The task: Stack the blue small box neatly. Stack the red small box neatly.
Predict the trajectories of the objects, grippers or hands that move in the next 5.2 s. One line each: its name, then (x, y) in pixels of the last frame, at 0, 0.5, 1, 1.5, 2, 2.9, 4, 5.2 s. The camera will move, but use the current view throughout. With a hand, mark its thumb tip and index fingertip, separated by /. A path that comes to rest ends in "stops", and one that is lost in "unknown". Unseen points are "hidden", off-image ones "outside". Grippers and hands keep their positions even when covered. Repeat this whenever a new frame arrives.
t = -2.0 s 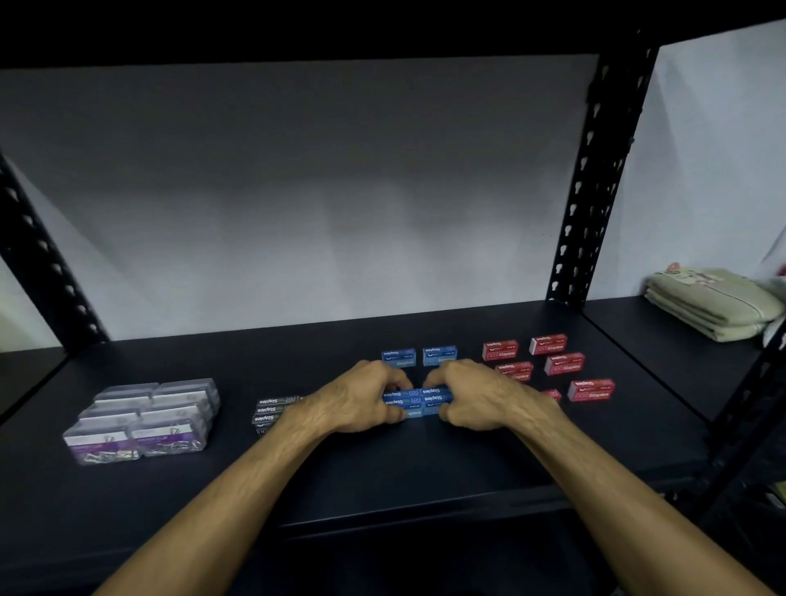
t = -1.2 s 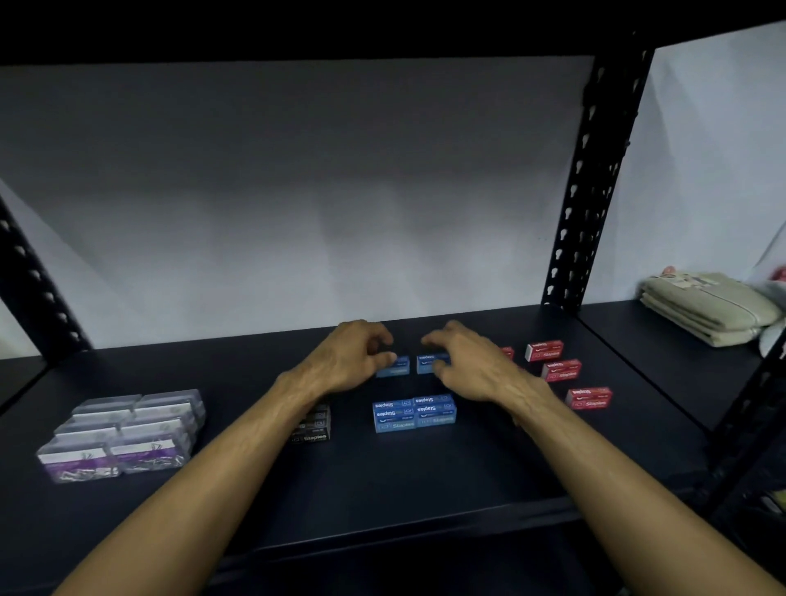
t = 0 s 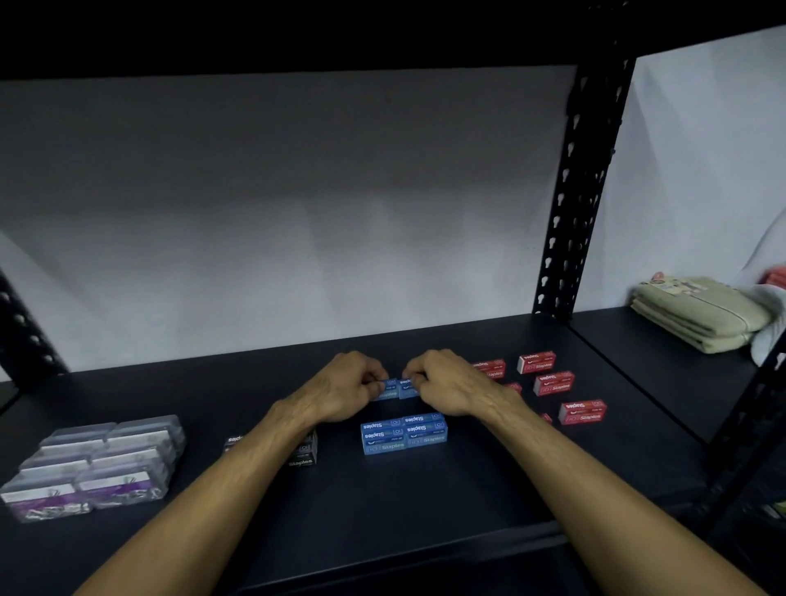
small blue staples box: (387, 390) (389, 406) (388, 417) (380, 419) (380, 422) hidden (371, 423) (371, 423)
small blue staples box: (409, 388) (414, 405) (411, 415) (416, 416) (416, 416) hidden (415, 416) hidden
small red staples box: (554, 383) (554, 383) (554, 383) (554, 383) (554, 383) (554, 383) (554, 383) (538, 387)
small red staples box: (547, 418) (547, 418) (547, 418) (547, 418) (547, 418) (547, 418) (523, 427) (506, 427)
small red staples box: (582, 412) (582, 412) (582, 412) (582, 412) (582, 412) hidden (551, 419) (548, 422)
left hand: (382, 383)/(389, 387) (386, 398)/(396, 402) (382, 408)/(394, 413) (402, 446)/(397, 414) (391, 449)/(391, 418) (464, 396)/(462, 371) (519, 428)/(517, 420) (504, 392)/(503, 391)
right hand: (414, 374)/(401, 377) (421, 387)/(405, 394) (421, 397)/(404, 407) (411, 430)/(403, 415) (422, 446)/(403, 420) (493, 399)/(476, 373) (564, 415)/(539, 404) (548, 376)/(525, 373)

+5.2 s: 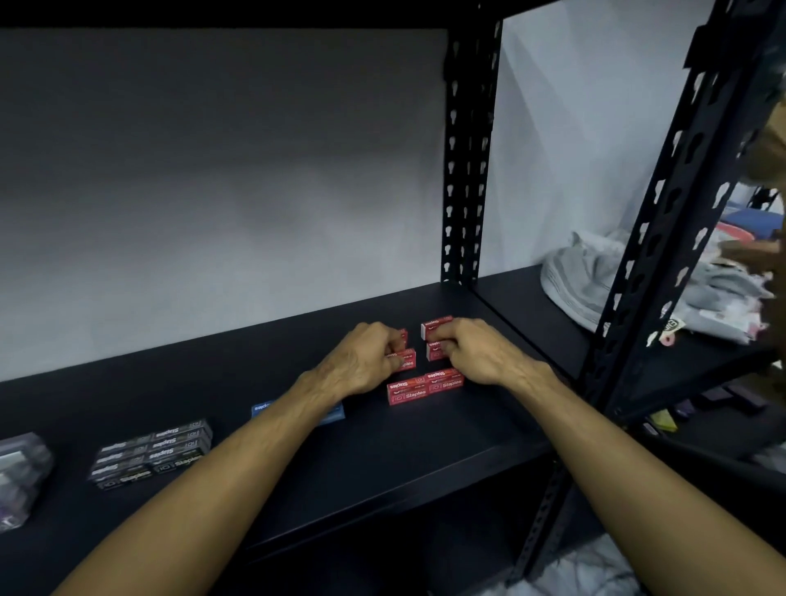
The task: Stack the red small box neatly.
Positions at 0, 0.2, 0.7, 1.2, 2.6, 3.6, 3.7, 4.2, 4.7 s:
small red staples box: (402, 335) (402, 335) (402, 335) (402, 335) (397, 339) (405, 361) (404, 363) (405, 369) (403, 370)
small red staples box: (436, 326) (436, 326) (436, 326) (436, 326) (431, 329) (427, 357) (427, 359) (429, 365) (435, 364)
small red staples box: (404, 359) (406, 360) (411, 367) (412, 374) (404, 378) stops
small red staples box: (436, 350) (429, 355) (432, 363) (431, 370) (439, 370) stops
left hand: (403, 359)/(404, 357) (405, 360)/(407, 356) (407, 361)/(411, 363) (406, 369)/(414, 367) (396, 329)/(401, 329) (403, 354)/(410, 357) (403, 355)/(409, 360) (402, 360)/(409, 369) (416, 397)/(413, 365)
right hand: (443, 339)/(425, 338) (437, 340)/(420, 339) (436, 347)/(425, 353) (439, 355)/(423, 363) (440, 319)/(427, 316) (428, 342)/(414, 354) (429, 345)/(416, 358) (432, 351)/(419, 366) (438, 394)/(418, 364)

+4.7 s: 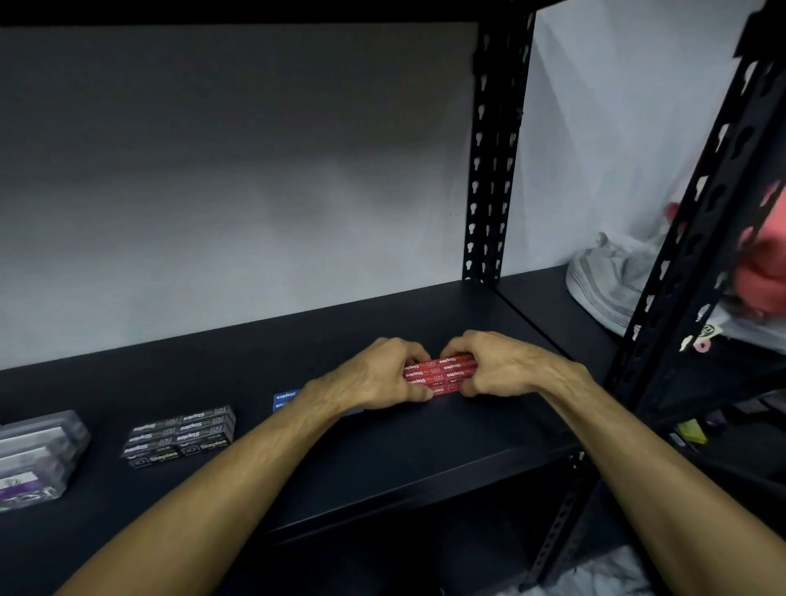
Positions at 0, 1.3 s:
left hand: (436, 394)/(433, 362) (379, 340)/(371, 301)
right hand: (458, 392)/(438, 361) (441, 371)/(440, 332)

